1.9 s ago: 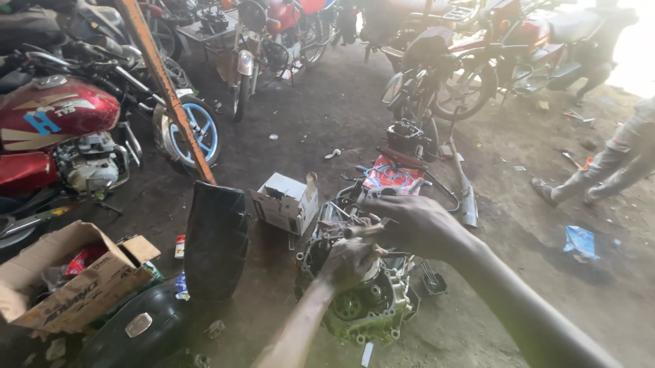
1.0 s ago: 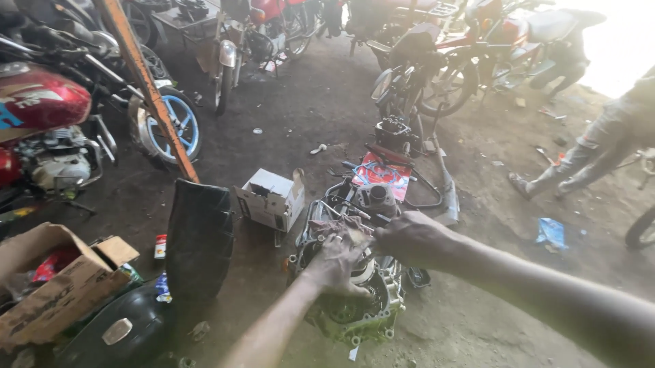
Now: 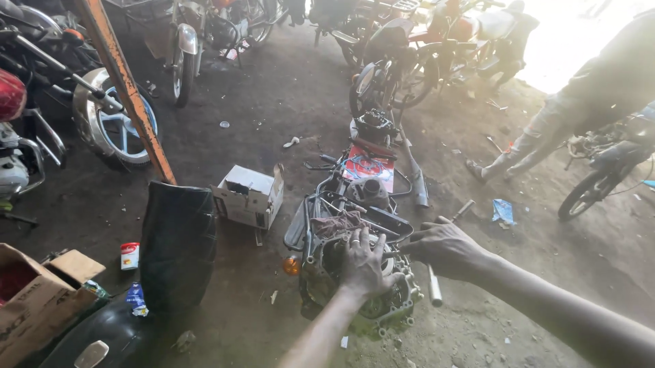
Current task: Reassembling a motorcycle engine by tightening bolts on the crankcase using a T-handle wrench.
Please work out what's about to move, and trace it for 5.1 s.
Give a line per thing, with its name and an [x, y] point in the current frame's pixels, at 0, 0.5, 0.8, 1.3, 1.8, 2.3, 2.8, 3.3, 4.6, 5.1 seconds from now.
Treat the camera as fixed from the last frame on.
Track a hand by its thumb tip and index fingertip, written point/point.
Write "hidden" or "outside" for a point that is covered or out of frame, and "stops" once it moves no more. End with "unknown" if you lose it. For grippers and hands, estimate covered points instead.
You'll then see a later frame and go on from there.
metal T-handle socket wrench: [422, 248] [410, 236] [411, 248] [397, 232] [420, 239] [429, 238] [427, 233] [430, 242] [416, 234] [408, 229]
left hand: [402, 276]/[383, 238] [399, 273]/[385, 240] [399, 272]/[386, 241] [400, 269]/[384, 242] [387, 268]/[382, 242] [399, 274]/[384, 240] [401, 274]/[384, 237] [402, 273]/[383, 238] [399, 270]/[383, 236] [403, 265]/[382, 230]
right hand: [411, 256]/[410, 261] [407, 245]/[405, 239] [395, 255]/[389, 246] [391, 206]/[383, 193] [420, 223]/[417, 212] [421, 218]/[413, 225] [420, 237]/[415, 244] [425, 238]/[406, 250] [409, 235]/[394, 249] [398, 232]/[412, 243]

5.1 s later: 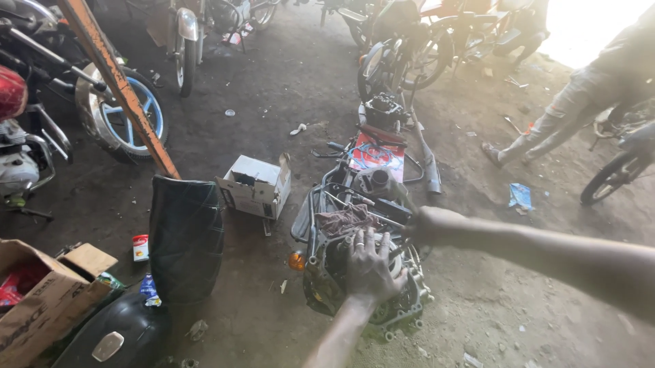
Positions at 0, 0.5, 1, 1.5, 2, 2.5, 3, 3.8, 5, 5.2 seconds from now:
metal T-handle socket wrench: [414, 231] [426, 240] [425, 231] [419, 231] [422, 238] [418, 231] [425, 251] [403, 243] [410, 261] [396, 247]
left hand: [409, 269]/[386, 232] [409, 272]/[386, 233] [408, 275]/[398, 239] [402, 277]/[389, 246] [404, 274]/[392, 241] [394, 275]/[384, 239] [372, 293]/[378, 244] [391, 288]/[386, 242] [383, 296]/[382, 258] [387, 294]/[379, 260]
right hand: [403, 235]/[418, 246] [417, 251]/[393, 262] [409, 242]/[396, 241] [412, 247]/[406, 245] [400, 233]/[410, 238] [414, 235]/[403, 237] [415, 259]/[415, 263] [378, 229]/[380, 230] [403, 257]/[402, 255] [387, 259]/[395, 254]

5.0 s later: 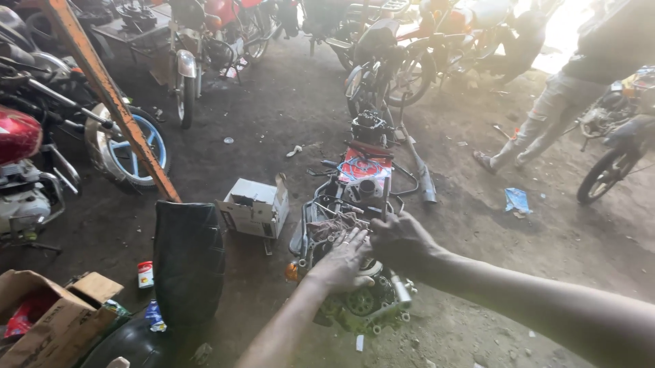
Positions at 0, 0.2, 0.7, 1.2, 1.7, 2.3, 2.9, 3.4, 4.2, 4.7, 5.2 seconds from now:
metal T-handle socket wrench: [387, 248] [375, 238] [396, 245] [389, 247] [400, 237] [366, 232] [372, 232] [367, 232] [374, 221] [366, 211] [374, 201]
left hand: [369, 286]/[367, 253] [373, 284]/[365, 255] [384, 273]/[374, 244] [385, 267]/[372, 244] [386, 274]/[369, 224] [355, 256]/[356, 248] [358, 249]/[361, 247] [360, 280]/[347, 254] [359, 281]/[361, 238] [361, 281]/[354, 240] [367, 281]/[355, 247]
right hand: [381, 245]/[380, 244] [368, 249]/[375, 244] [385, 253]/[385, 252] [371, 243]/[379, 246] [379, 240]/[380, 241] [368, 236]/[363, 238] [371, 232]/[373, 236] [366, 243]/[367, 238] [380, 232]/[372, 237] [366, 215]/[373, 213] [352, 202]/[353, 202]

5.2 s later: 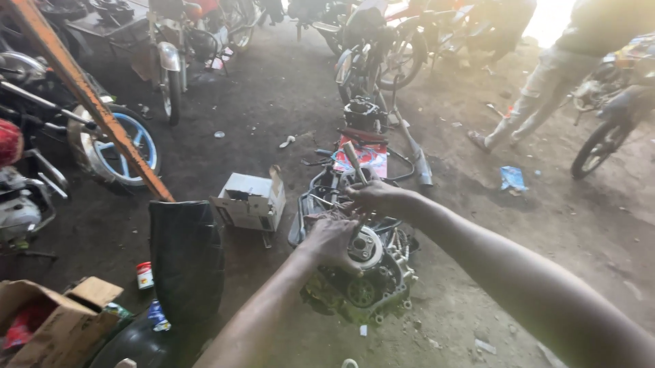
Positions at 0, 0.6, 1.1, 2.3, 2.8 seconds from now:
metal T-handle socket wrench: [366, 194] [371, 196] [350, 195] [371, 182] [373, 181]
left hand: [363, 277]/[350, 243] [360, 276]/[351, 234] [355, 228]/[353, 230] [388, 274]/[369, 236] [392, 264]/[373, 223]
right hand: [344, 197]/[345, 196] [355, 170]/[354, 165] [345, 198]/[337, 181] [361, 220]/[377, 218] [363, 216]/[377, 218]

